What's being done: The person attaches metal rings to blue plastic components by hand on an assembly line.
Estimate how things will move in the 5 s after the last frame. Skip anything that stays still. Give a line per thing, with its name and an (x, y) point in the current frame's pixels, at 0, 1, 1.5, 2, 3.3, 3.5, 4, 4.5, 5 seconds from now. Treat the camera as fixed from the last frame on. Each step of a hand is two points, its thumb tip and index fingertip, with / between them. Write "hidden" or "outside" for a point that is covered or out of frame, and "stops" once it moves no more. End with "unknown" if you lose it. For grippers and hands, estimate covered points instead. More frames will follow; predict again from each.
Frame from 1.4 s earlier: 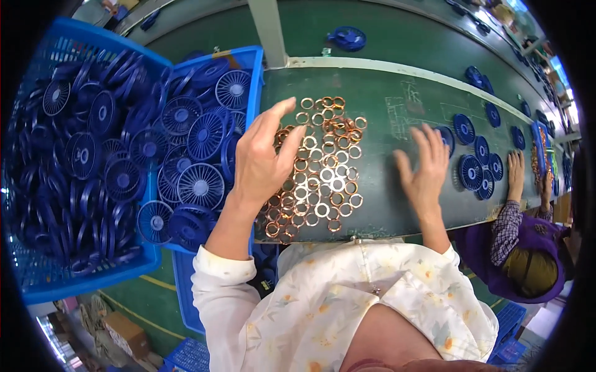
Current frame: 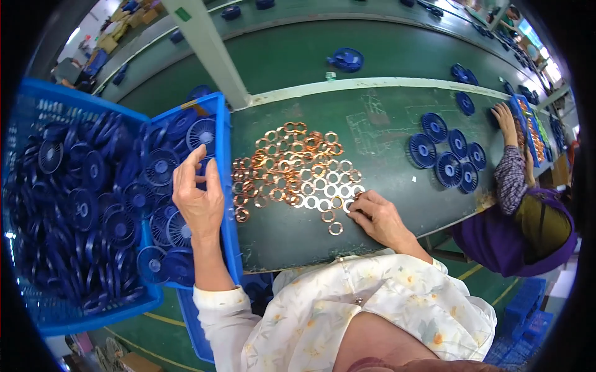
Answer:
blue plastic fan grille: (202, 136) (197, 129) (298, 172) (297, 175) (303, 190) (301, 187) (315, 196) (316, 190) (405, 123)
copper metal ring: (350, 206) (334, 187) (322, 178) (305, 177) hidden hidden hidden hidden hidden
left hand: (208, 163)/(201, 148) (199, 138)/(193, 134) (285, 174)/(289, 166) (287, 178)/(295, 169) (301, 189)/(303, 178) (297, 184)/(303, 176) (315, 196)/(317, 181) (321, 201)/(313, 175) (208, 174)/(198, 158)
right hand: (351, 216)/(352, 209) (338, 184)/(330, 178) (325, 189)/(317, 167) (307, 188)/(305, 169) (308, 205)/(303, 189) (306, 201)/(303, 183) (317, 201)/(315, 169) (326, 185)/(318, 177) (368, 177)/(365, 167)

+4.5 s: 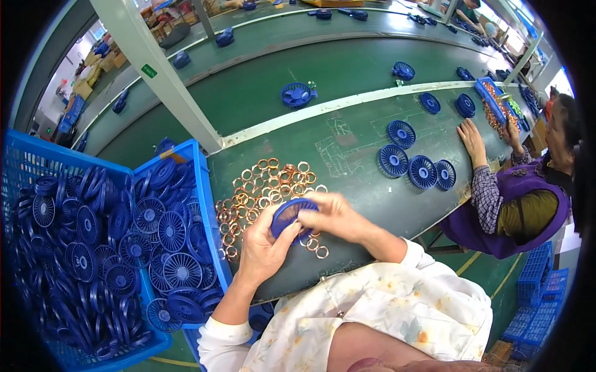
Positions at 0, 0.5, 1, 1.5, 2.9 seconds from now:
blue plastic fan grille: (294, 219) (369, 137) stops
blue plastic fan grille: (172, 231) (172, 231) (172, 231) (171, 210) (267, 228)
copper metal ring: hidden (328, 200) (329, 184) (308, 203) hidden
left hand: (299, 228)/(289, 206) (193, 219)/(181, 205) (199, 264)/(173, 241) (172, 229)/(163, 215) (255, 216)/(266, 216)
right hand: (302, 212)/(294, 206) (343, 196)/(339, 188) (333, 183)/(334, 185) (307, 203)/(302, 198) (275, 237)/(271, 231)

